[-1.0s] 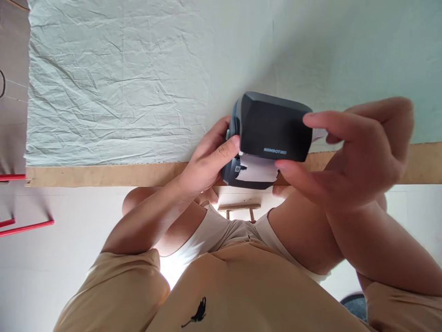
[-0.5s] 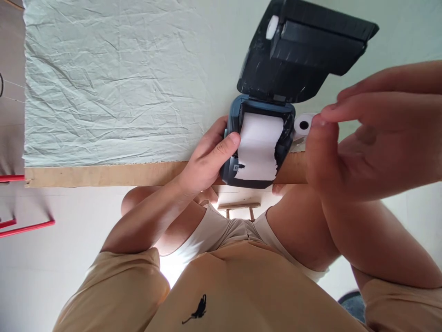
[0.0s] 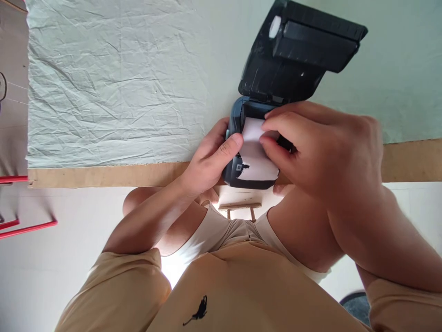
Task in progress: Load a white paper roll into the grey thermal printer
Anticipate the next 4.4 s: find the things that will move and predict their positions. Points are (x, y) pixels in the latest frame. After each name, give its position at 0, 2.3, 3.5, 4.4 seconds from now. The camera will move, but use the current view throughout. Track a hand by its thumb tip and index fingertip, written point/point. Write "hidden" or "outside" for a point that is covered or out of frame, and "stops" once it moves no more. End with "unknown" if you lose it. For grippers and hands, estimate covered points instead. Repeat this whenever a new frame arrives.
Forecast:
white paper roll with wide black core: (257, 134) (344, 94) stops
white paper roll with narrow black core: (303, 128) (303, 128) (315, 131) (263, 143)
left hand: (239, 126)/(249, 134) (244, 130)/(246, 137) (234, 130)/(249, 134) (240, 139)/(248, 137)
right hand: (275, 126)/(272, 140) (343, 124)/(359, 78) (274, 144)/(285, 124) (261, 144)/(265, 159)

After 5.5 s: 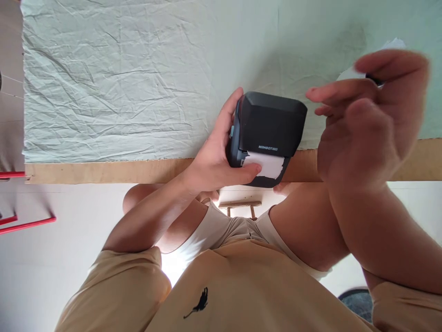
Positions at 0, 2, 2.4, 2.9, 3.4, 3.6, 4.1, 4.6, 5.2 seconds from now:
grey thermal printer: (266, 138) (268, 136) (268, 135) (268, 148) (269, 138) (268, 133) stops
white paper roll with wide black core: (363, 76) (363, 76) (363, 76) (363, 76) (363, 76) (363, 76) (363, 76) (363, 76) (358, 93)
white paper roll with narrow black core: (264, 165) (266, 154) (273, 137) (280, 152) (338, 132) (356, 119) (324, 115) (318, 113) (318, 113)
left hand: (251, 183)/(245, 89) (232, 119)/(257, 124) (245, 140)/(256, 133) (282, 150)/(272, 139) (250, 138)/(259, 132) (240, 119)/(254, 125) (241, 129)/(252, 125) (251, 126)/(253, 128) (254, 123)/(252, 127)
right hand: (335, 117)/(333, 67) (282, 152)/(304, 96) (313, 123)/(312, 133) (271, 157)/(271, 136) (294, 165)/(307, 113) (299, 151)/(316, 105) (300, 126)/(309, 101) (334, 111)/(376, 58) (322, 117)/(349, 69)

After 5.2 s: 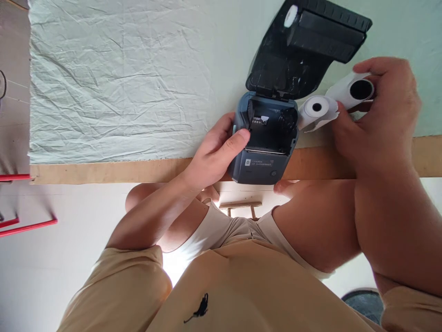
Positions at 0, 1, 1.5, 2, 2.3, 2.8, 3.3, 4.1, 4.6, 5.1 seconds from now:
white paper roll with wide black core: (349, 93) (351, 96) (364, 89) (325, 100) (280, 112) (278, 117) (276, 130) (268, 130) (267, 139) (264, 161)
left hand: (252, 122)/(251, 127) (251, 122)/(251, 127) (248, 121)/(250, 128) (247, 130)/(252, 127) (251, 126)/(251, 130) (248, 135)/(257, 131) (247, 139)/(256, 134) (249, 162)/(245, 96) (251, 176)/(242, 97) (249, 171)/(242, 93)

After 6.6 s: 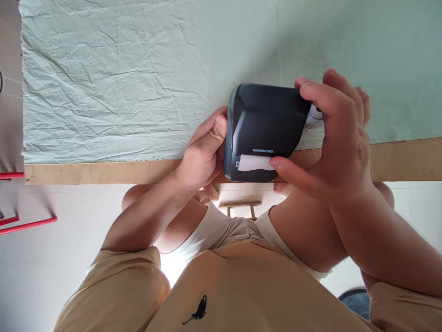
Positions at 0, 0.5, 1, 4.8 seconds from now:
grey thermal printer: (264, 132) (265, 131) (263, 144) (262, 133)
white paper roll with wide black core: hidden hidden (270, 140) (369, 90)
right hand: (259, 161)/(292, 95) (283, 144)/(282, 133) (293, 130)/(280, 134) (295, 138)/(295, 108)

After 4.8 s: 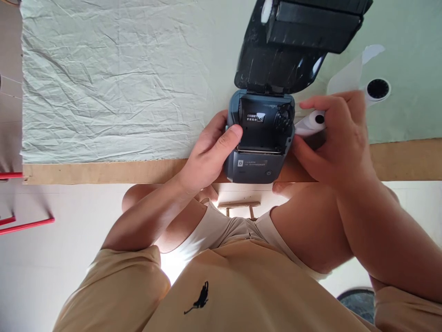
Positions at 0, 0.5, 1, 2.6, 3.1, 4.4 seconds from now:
grey thermal printer: (260, 133) (260, 132) hidden (259, 135) (260, 139) (264, 143)
white paper roll with narrow black core: (311, 123) (314, 121) (308, 127) (321, 132) (270, 130) (259, 169)
left hand: (225, 119)/(251, 127) (235, 127)/(249, 126) unknown
right hand: (293, 139)/(293, 109) (295, 134)/(294, 104) (294, 138)/(286, 116) (302, 142)/(297, 113) (285, 136)/(270, 144) (272, 150)/(266, 102)

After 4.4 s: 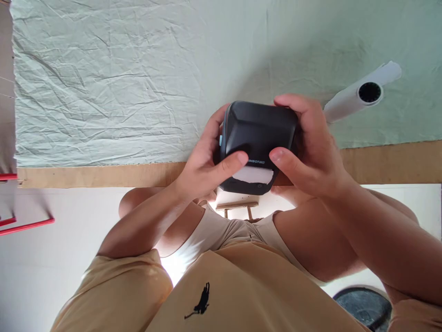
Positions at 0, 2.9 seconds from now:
grey thermal printer: (257, 148) (252, 138)
white paper roll with narrow black core: (253, 174) (385, 93)
left hand: (241, 168)/(238, 106) (224, 122)/(245, 128)
right hand: (264, 156)/(259, 106) (334, 95)/(323, 55)

